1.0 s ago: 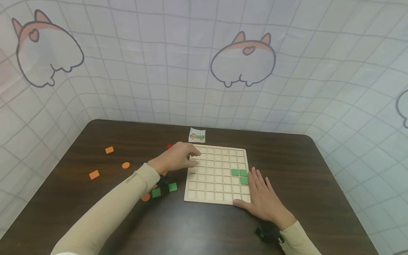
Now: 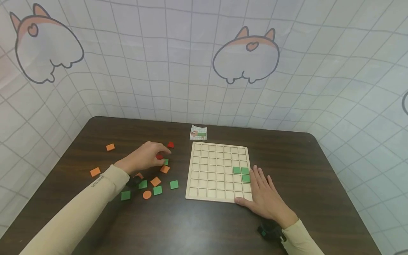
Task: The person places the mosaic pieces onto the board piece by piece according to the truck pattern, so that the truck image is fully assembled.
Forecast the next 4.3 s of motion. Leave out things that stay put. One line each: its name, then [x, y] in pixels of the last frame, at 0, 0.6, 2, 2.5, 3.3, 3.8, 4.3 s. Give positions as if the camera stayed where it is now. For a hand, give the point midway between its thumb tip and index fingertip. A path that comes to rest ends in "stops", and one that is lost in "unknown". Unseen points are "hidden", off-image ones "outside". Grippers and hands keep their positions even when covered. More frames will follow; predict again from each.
green square tile: [166, 162] [165, 161] [167, 158] [172, 157] [185, 154] [200, 154] [212, 158]
left hand: [169, 156] [168, 160] [171, 157] [175, 156] [188, 153] [202, 154] [214, 157]

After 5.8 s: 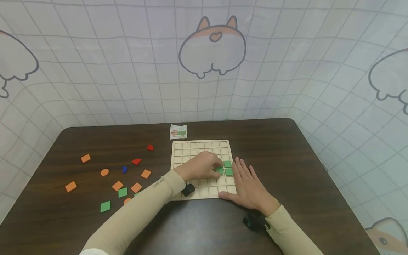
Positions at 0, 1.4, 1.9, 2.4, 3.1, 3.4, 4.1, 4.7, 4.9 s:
left hand: [220, 170] [221, 170] [218, 169] [198, 162] [172, 166] [168, 173] [161, 185] stops

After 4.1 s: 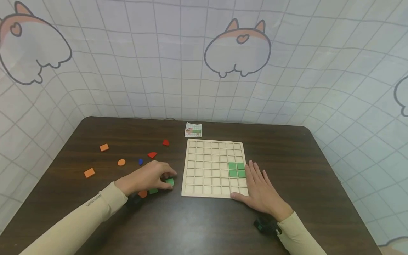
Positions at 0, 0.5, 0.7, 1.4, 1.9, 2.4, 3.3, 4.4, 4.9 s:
green square tile: [170, 182] [170, 181] [171, 180] [176, 174] [184, 168] [195, 166] [210, 161] [225, 164] [225, 164]
left hand: [175, 180] [175, 180] [175, 178] [180, 172] [188, 167] [198, 165] [214, 160] [227, 163] [225, 165]

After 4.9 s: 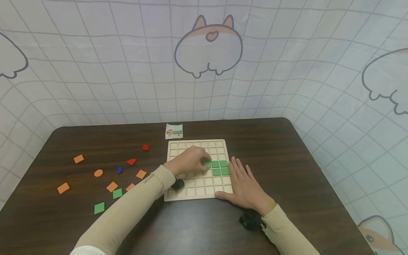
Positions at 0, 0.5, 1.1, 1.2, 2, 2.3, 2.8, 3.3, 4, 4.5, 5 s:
left hand: [207, 165] [208, 165] [203, 160] [199, 160] [168, 164] [162, 168] [149, 177] [141, 189] [139, 191] [141, 193] [143, 194]

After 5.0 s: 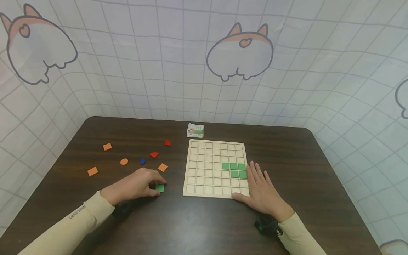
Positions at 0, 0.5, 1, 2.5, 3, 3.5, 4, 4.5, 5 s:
green square tile: [159, 188] [162, 186] [168, 180] [201, 164] [210, 165] [219, 167] [225, 168] [227, 172] [226, 173]
left hand: [165, 187] [167, 184] [173, 178] [203, 163] [212, 163] [221, 166] [227, 168] [229, 171] [228, 173]

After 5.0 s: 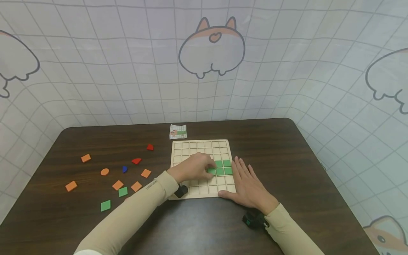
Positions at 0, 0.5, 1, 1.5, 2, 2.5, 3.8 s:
left hand: [213, 171] [212, 170] [206, 168] [194, 167] [174, 167] [149, 169] [128, 189]

